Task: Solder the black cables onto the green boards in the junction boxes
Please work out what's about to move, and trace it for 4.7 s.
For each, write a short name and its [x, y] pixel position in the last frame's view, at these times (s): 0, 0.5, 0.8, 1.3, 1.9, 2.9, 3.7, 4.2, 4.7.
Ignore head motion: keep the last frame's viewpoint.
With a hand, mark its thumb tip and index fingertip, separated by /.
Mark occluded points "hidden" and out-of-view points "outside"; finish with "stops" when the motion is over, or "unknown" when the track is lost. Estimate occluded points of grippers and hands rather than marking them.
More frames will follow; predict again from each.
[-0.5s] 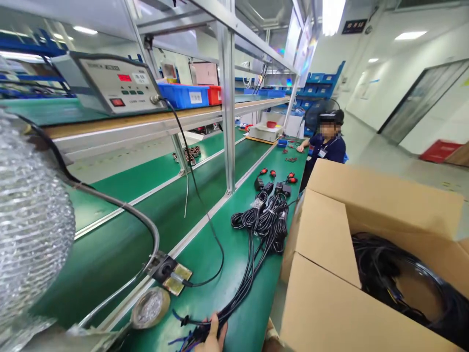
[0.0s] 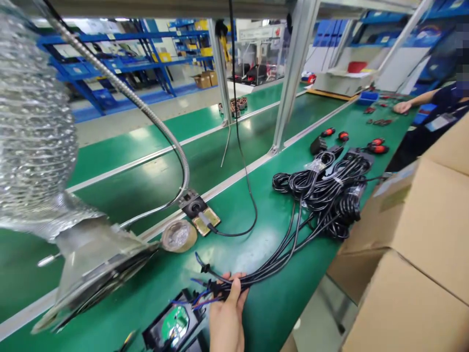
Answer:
soldering iron: [210, 226] [210, 226] [210, 226] [210, 226] [210, 226] [210, 226] [210, 226] [210, 226] [216, 218]
bunch of coiled black power cables: [319, 200] [321, 203] [318, 203] [304, 200] [298, 211] [311, 207] [292, 210] stops
black power cable: hidden hidden hidden hidden hidden hidden outside [231, 332] [235, 322]
left hand: [238, 275]/[230, 271] [223, 327]/[215, 310] outside outside/[168, 337] outside [185, 325]/[193, 305] outside outside/[178, 349] [167, 330]/[169, 337]

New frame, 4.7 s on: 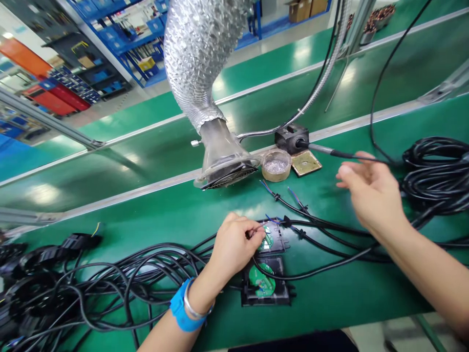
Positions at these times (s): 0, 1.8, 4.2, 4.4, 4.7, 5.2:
soldering iron: [337, 154] [312, 272] hidden [313, 274] [305, 268] [303, 267]
black power cable: [341, 262] [346, 259] [346, 262] [343, 266] [347, 275] [347, 274]
right hand: [337, 167]/[347, 156] [303, 264]/[302, 256] unknown

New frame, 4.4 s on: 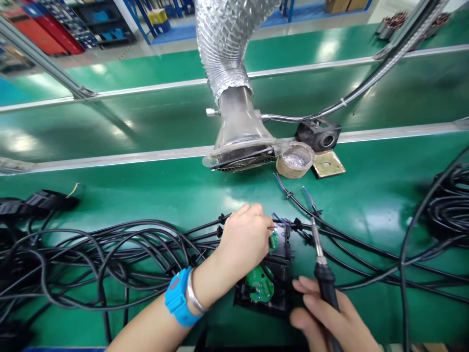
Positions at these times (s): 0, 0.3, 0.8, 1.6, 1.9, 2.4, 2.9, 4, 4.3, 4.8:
soldering iron: [327, 288] [317, 279] [310, 275] [310, 278] [332, 297] [326, 286] [324, 286] [351, 297] [376, 296] [342, 276]
black junction box with green board: [273, 241] [273, 241] [273, 241] [273, 241] [273, 241] [273, 241] [273, 241] [273, 241] [276, 238] [267, 222]
black power cable: [359, 285] [363, 296] [360, 293] [356, 294] [363, 293] [378, 287] [379, 283] [381, 286] [347, 298] [313, 254]
left hand: [266, 229]/[269, 233] [265, 226]/[273, 228] [261, 230]/[269, 241] [266, 231]/[270, 236] [266, 233]/[270, 236] [265, 233]/[267, 239] [266, 233]/[270, 238] [265, 231]/[267, 237] [271, 245]/[276, 244] [277, 244]/[272, 244]
right hand: [290, 301]/[297, 296] [290, 278]/[291, 273] [293, 279]/[287, 267] [302, 284]/[291, 270] [336, 308]/[325, 284] [326, 282]/[310, 267] [323, 277]/[306, 267] [357, 318]/[347, 296] [345, 311]/[343, 298] [327, 271]/[319, 268]

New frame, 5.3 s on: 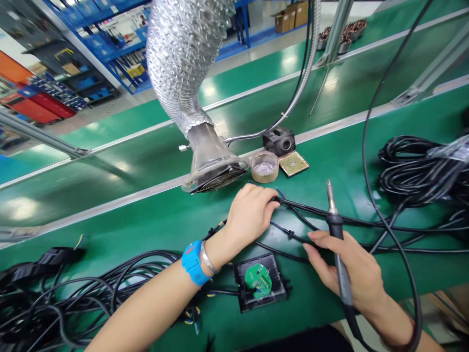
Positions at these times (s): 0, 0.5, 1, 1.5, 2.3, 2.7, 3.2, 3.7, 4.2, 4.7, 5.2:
soldering iron: [339, 249] [401, 274] [377, 292] [403, 271] [440, 276] [430, 305] [323, 285] [321, 281] [332, 281] [289, 282] [293, 274]
black junction box with green board: [248, 223] [247, 220] [229, 208] stops
black power cable: [300, 259] [327, 249] [328, 234] [323, 232] [315, 185] [308, 188] [317, 206] stops
black power cable: hidden hidden hidden hidden [347, 253] [358, 303] [299, 292] outside [305, 346] [291, 347] [294, 330]
left hand: [277, 205]/[278, 199] [293, 226]/[292, 227] [279, 213]/[279, 212] [283, 208]/[283, 210] [280, 182]/[272, 188] [284, 193]/[273, 185] [251, 297]/[259, 295] [256, 287]/[270, 277] [269, 286]/[274, 263] [261, 287]/[259, 294] [258, 271]/[262, 279]
right hand: [311, 246]/[316, 246] [352, 263]/[363, 268] [344, 281]/[345, 283] [362, 254]/[375, 256] [403, 268]/[401, 271] [388, 315]/[407, 320] [303, 296]/[307, 293] [299, 294]/[298, 288] [309, 300]/[307, 284] [273, 288]/[269, 283] [282, 282]/[272, 278]

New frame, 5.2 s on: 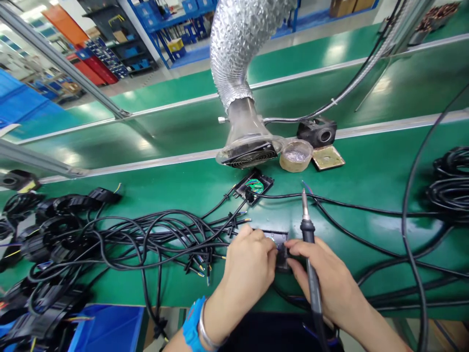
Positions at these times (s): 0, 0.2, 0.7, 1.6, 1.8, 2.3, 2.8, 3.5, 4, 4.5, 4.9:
soldering iron: [311, 256] [310, 254] [308, 246] [335, 264] [338, 266] [322, 265] [322, 267] [320, 275] [319, 257] [311, 255] [309, 258]
black junction box with green board: [273, 249] [273, 250] [275, 242] stops
black power cable: [300, 305] [295, 301] [294, 288] [297, 286] [299, 287] [296, 286] stops
left hand: [273, 247]/[274, 255] [266, 246]/[268, 254] [269, 237]/[276, 241] [266, 239]/[274, 246] [268, 238]/[277, 243] [269, 236]/[277, 240] [270, 236]/[277, 239] [271, 235]/[277, 239] [270, 236]/[276, 241] [270, 236]/[267, 246] [267, 238]/[268, 243]
right hand: [297, 262]/[289, 255] [298, 257]/[289, 251] [293, 247]/[287, 241] [330, 272]/[328, 258] [333, 270]/[331, 261] [317, 265]/[310, 259] [318, 265]/[310, 260] [318, 270]/[309, 269] [302, 253]/[296, 240] [300, 250]/[289, 241] [301, 252]/[291, 240]

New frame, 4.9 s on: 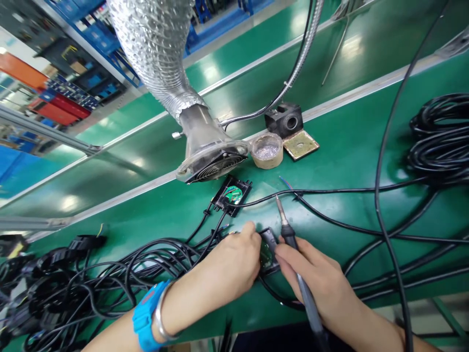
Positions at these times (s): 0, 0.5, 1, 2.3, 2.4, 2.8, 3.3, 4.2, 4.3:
soldering iron: [297, 266] [301, 264] [325, 280] [318, 301] [320, 300] [374, 223] [337, 118] [316, 130] [316, 130]
black power cable: [287, 302] [288, 301] [289, 299] [290, 300] [290, 301] [296, 303] [297, 301] [289, 313] [288, 313]
left hand: [253, 251]/[255, 256] [255, 253]/[263, 252] [256, 252]/[266, 250] [257, 250]/[258, 258] [256, 250]/[258, 258] [252, 250]/[255, 258] [250, 250]/[255, 256] [244, 266]/[254, 257] [243, 264]/[252, 258]
right hand: [288, 259]/[274, 250] [287, 257]/[276, 251] [314, 278]/[294, 255] [317, 298]/[297, 293] [322, 301]/[300, 293] [337, 216]/[321, 201] [319, 123]/[319, 114] [280, 137]/[293, 126] [280, 136]/[291, 129]

